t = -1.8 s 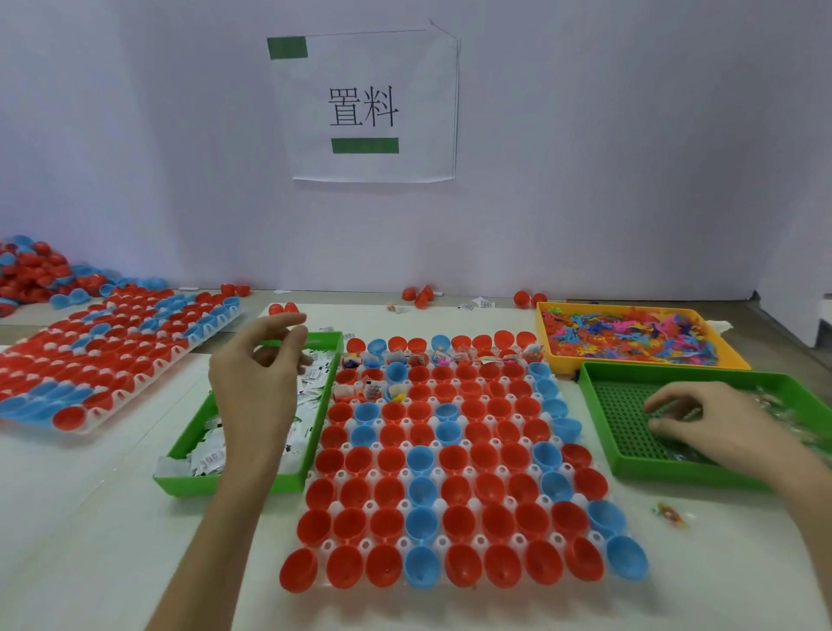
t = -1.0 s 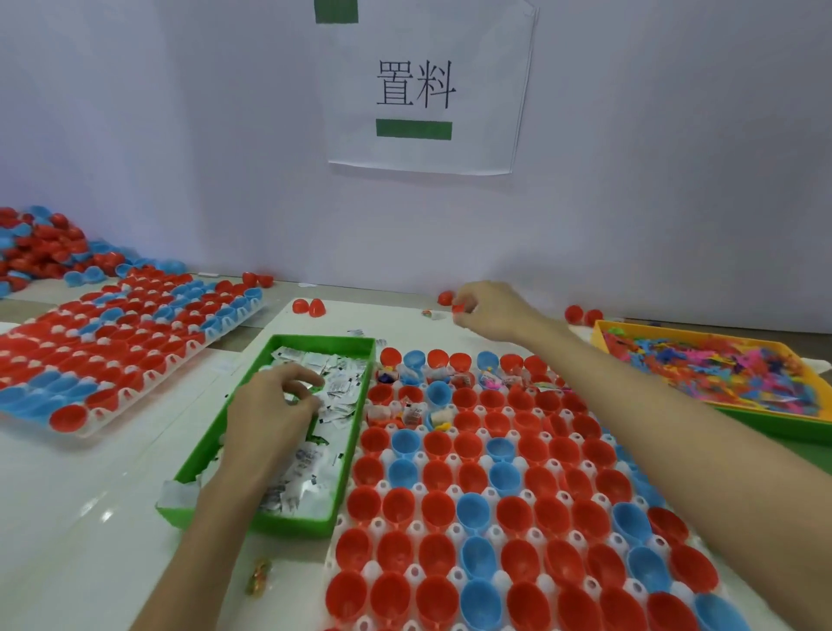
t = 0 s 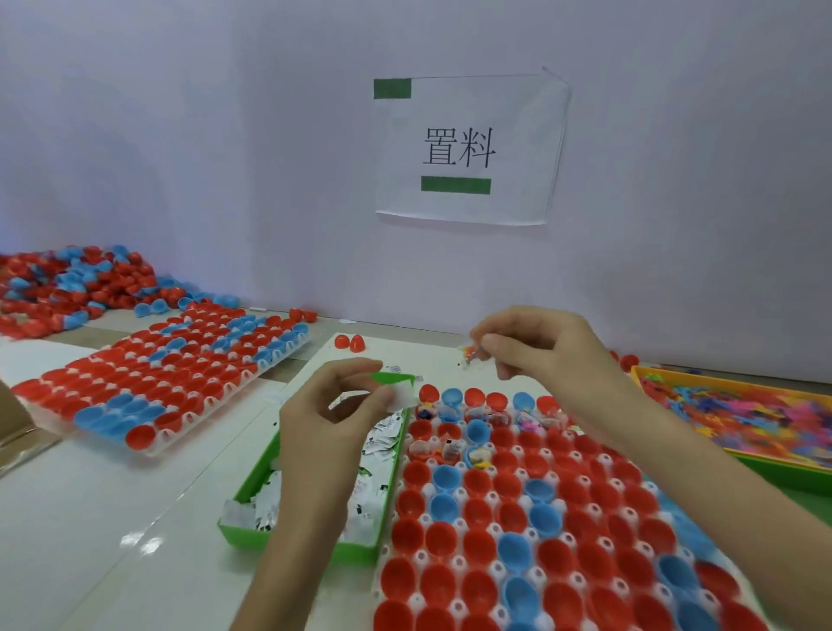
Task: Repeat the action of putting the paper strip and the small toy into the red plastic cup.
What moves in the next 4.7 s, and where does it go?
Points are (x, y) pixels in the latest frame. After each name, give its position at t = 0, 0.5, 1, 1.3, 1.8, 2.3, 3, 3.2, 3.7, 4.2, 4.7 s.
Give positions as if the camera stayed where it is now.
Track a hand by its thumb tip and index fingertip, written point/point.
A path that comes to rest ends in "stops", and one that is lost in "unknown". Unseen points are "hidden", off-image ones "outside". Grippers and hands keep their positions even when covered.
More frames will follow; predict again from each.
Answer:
clear packet of colorful beads: (468, 354) (590, 537) (615, 563) (622, 569) (625, 577) (638, 582) (649, 596) (636, 591) (647, 595) (653, 608) (638, 602)
white paper strip: (400, 396) (591, 531) (619, 571) (627, 571) (630, 578) (643, 584) (653, 598) (638, 591) (649, 596) (648, 601) (634, 598)
left hand: (395, 391)/(386, 370) (604, 568)/(587, 525) (654, 611)/(600, 537) (645, 617)/(617, 554) (642, 613)/(612, 558) (637, 617)/(628, 567) outside/(633, 578) (633, 627)/(624, 573) outside/(633, 573) outside/(633, 573) outside/(631, 601)
right hand: (484, 343)/(473, 339) (602, 529)/(609, 528) (627, 566)/(650, 541) (631, 502)/(623, 502) (797, 452)/(775, 447) (780, 444)/(770, 445) (808, 419)/(810, 416) (819, 422)/(812, 409) (821, 370)/(813, 353) (657, 567)/(629, 531) (632, 563)/(619, 543)

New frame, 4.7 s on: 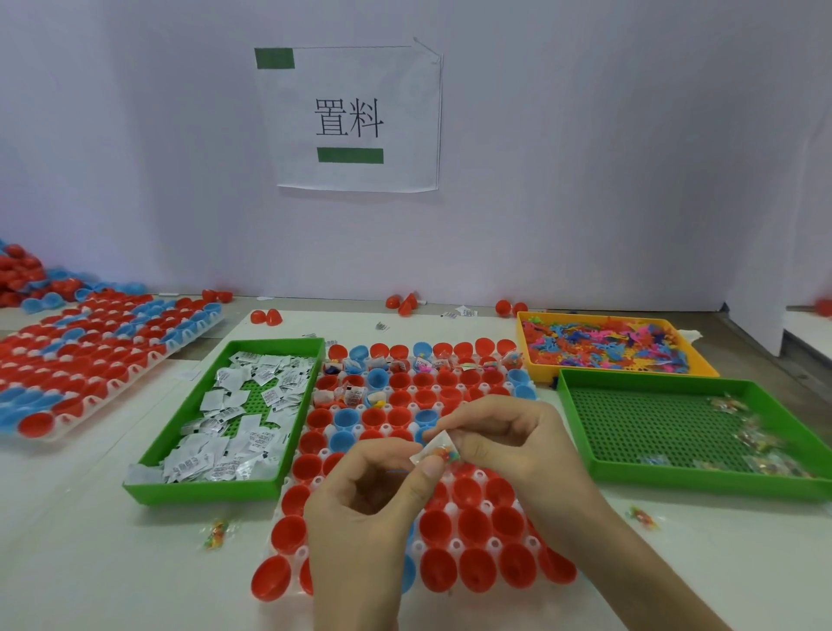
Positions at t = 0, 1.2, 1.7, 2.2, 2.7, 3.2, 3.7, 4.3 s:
clear packet of colorful beads: (442, 454) (416, 412) (397, 390) stops
white paper strip: (435, 450) (413, 415) (405, 406) (399, 399) stops
clear packet of colorful beads: (217, 533) (217, 533) (217, 533) (217, 533) (205, 496) (255, 419) hidden hidden
left hand: (449, 469)/(433, 452) (374, 450)/(390, 431) (208, 466)/(213, 452) (218, 510)/(209, 492) (220, 504)/(215, 486) (262, 420)/(257, 416) (273, 425)/(272, 418) (236, 376)/(243, 377)
right hand: (444, 431)/(434, 419) (411, 405)/(420, 388) (394, 385)/(388, 379) (397, 388)/(385, 385) (427, 343)/(412, 341) (624, 369)/(624, 358) (589, 366)/(583, 358) (587, 363)/(579, 356)

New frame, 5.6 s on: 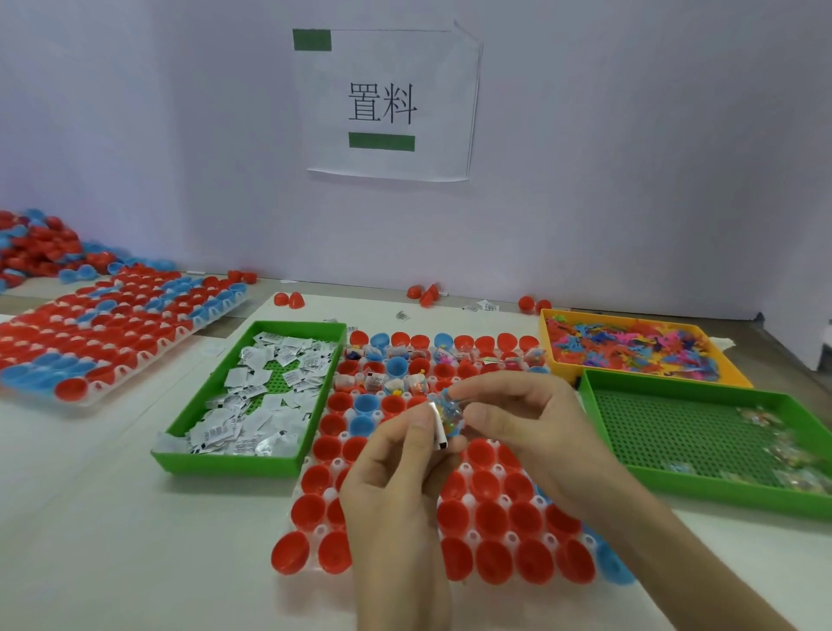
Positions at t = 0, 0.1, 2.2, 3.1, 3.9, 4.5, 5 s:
white paper strip: (438, 425) (441, 425) hidden (447, 418) (437, 420) (418, 424) (426, 425)
small blue toy: (450, 405) (455, 404) hidden (470, 410) (466, 411) (438, 424) (440, 419)

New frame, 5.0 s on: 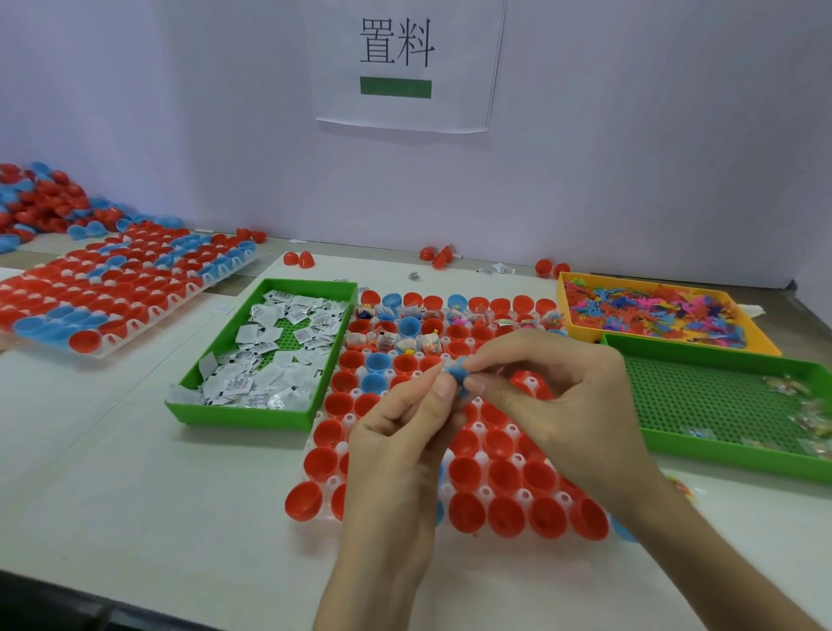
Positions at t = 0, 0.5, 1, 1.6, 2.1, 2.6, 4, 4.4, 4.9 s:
clear packet of colorful beads: hidden hidden hidden (439, 402) (489, 365) hidden hidden hidden hidden
white paper strip: (441, 378) (450, 378) (451, 387) (453, 398) (494, 365) hidden hidden hidden hidden
small blue toy: (456, 373) (465, 382) (448, 392) (427, 404) (473, 375) (469, 331) (456, 351) stops
left hand: (454, 384)/(461, 364) (457, 394)/(463, 379) (485, 424)/(456, 415) (443, 423)/(438, 385) (434, 385)/(451, 403) (358, 368)/(361, 352) (289, 324)/(303, 305) (310, 364)/(305, 339) (283, 330)/(282, 329)
right hand: (466, 377)/(460, 353) (454, 398)/(450, 353) (441, 435)/(445, 417) (434, 405)/(448, 385) (483, 375)/(490, 361) (468, 323)/(462, 320) (546, 284)/(535, 280) (608, 326)/(608, 327) (648, 307)/(636, 301)

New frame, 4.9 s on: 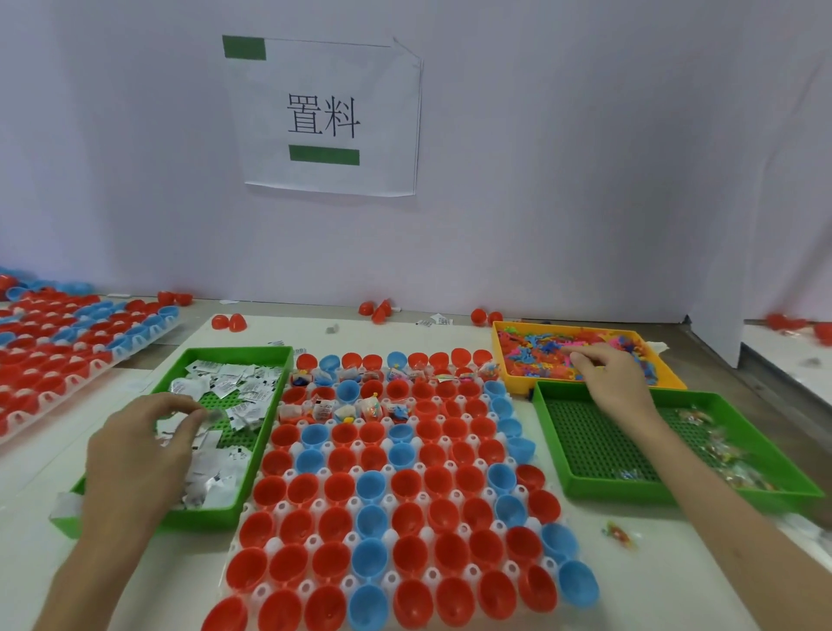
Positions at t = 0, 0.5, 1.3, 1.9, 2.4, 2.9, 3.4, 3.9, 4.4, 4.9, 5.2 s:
white paper strip: hidden (190, 409) (203, 430) (208, 398) (454, 422) (474, 445) (490, 448) (491, 451) (498, 466) (496, 472) (491, 480)
small pink toy: hidden (594, 354) (635, 462) (611, 405) (540, 407) (521, 431) (521, 432) (542, 411) (478, 455) (498, 464) (511, 470)
clear packet of colorful beads: (627, 474) (627, 474) (639, 477) (596, 425) (517, 427) (491, 460) (493, 455) (495, 467) (506, 481) (503, 485) hidden
left hand: (207, 409)/(205, 409) (191, 410)/(189, 395) (196, 421)/(200, 408) (216, 396)/(212, 383) (451, 445)/(439, 424) (476, 458)/(474, 458) (512, 459)/(501, 470) (502, 482)/(493, 465) (509, 495)/(502, 468) (502, 492)/(497, 479) (495, 495)/(494, 488)
right hand: (573, 354)/(563, 348) (584, 361)/(588, 333) (626, 478)/(627, 475) (594, 425)/(595, 415) (515, 427)/(517, 410) (494, 453)/(496, 436) (496, 451)/(499, 437) (519, 426)/(502, 412) (494, 429)/(454, 432) (499, 441)/(484, 468) (488, 494)/(477, 474)

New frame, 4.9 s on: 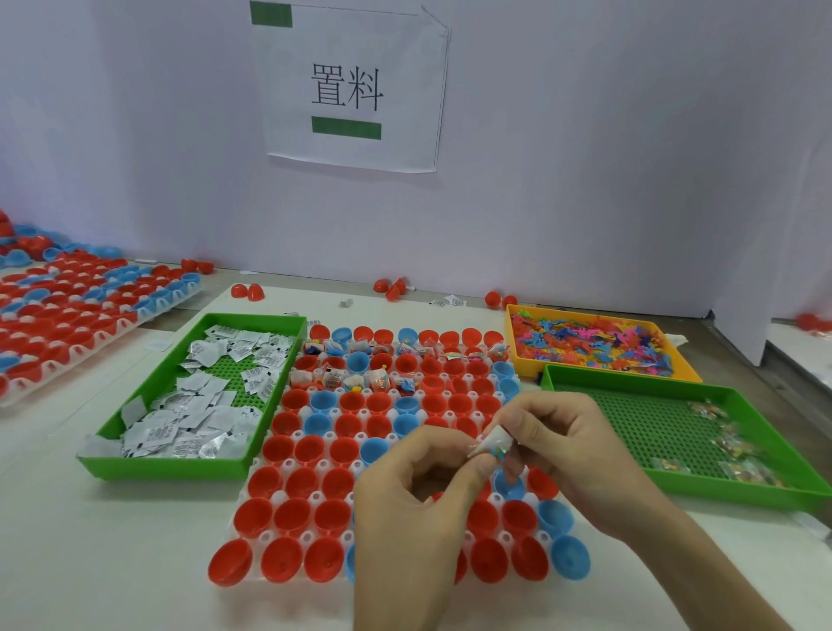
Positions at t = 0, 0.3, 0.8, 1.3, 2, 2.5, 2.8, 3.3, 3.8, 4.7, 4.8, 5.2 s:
white paper strip: (494, 442) (488, 450) (462, 444) (432, 364) (427, 384) stops
white paper strip: hidden hidden hidden hidden hidden hidden hidden hidden (262, 393) (377, 368) (425, 395) (449, 436)
small red toy: hidden hidden hidden hidden hidden hidden hidden hidden (599, 322) (493, 399) (478, 418) (475, 439)
left hand: (498, 462)/(494, 448) (492, 465)/(490, 457) (475, 453)/(467, 442) (331, 419)/(338, 397) (320, 422)/(325, 402) (301, 423)/(312, 407) (236, 404)/(260, 387) (234, 400)/(242, 399) (267, 404)/(260, 394) (394, 368)/(386, 397) (431, 402)/(420, 420) (471, 449)/(488, 438)
right hand: (498, 412)/(483, 439) (484, 461)/(474, 443) (463, 449)/(453, 431) (430, 357)/(425, 355) (421, 381)/(419, 376) (444, 346)/(435, 345) (532, 326)/(525, 323) (569, 352)/(569, 351) (609, 321)/(605, 321) (499, 390)/(502, 395) (493, 407)/(497, 408) (480, 426)/(479, 426)

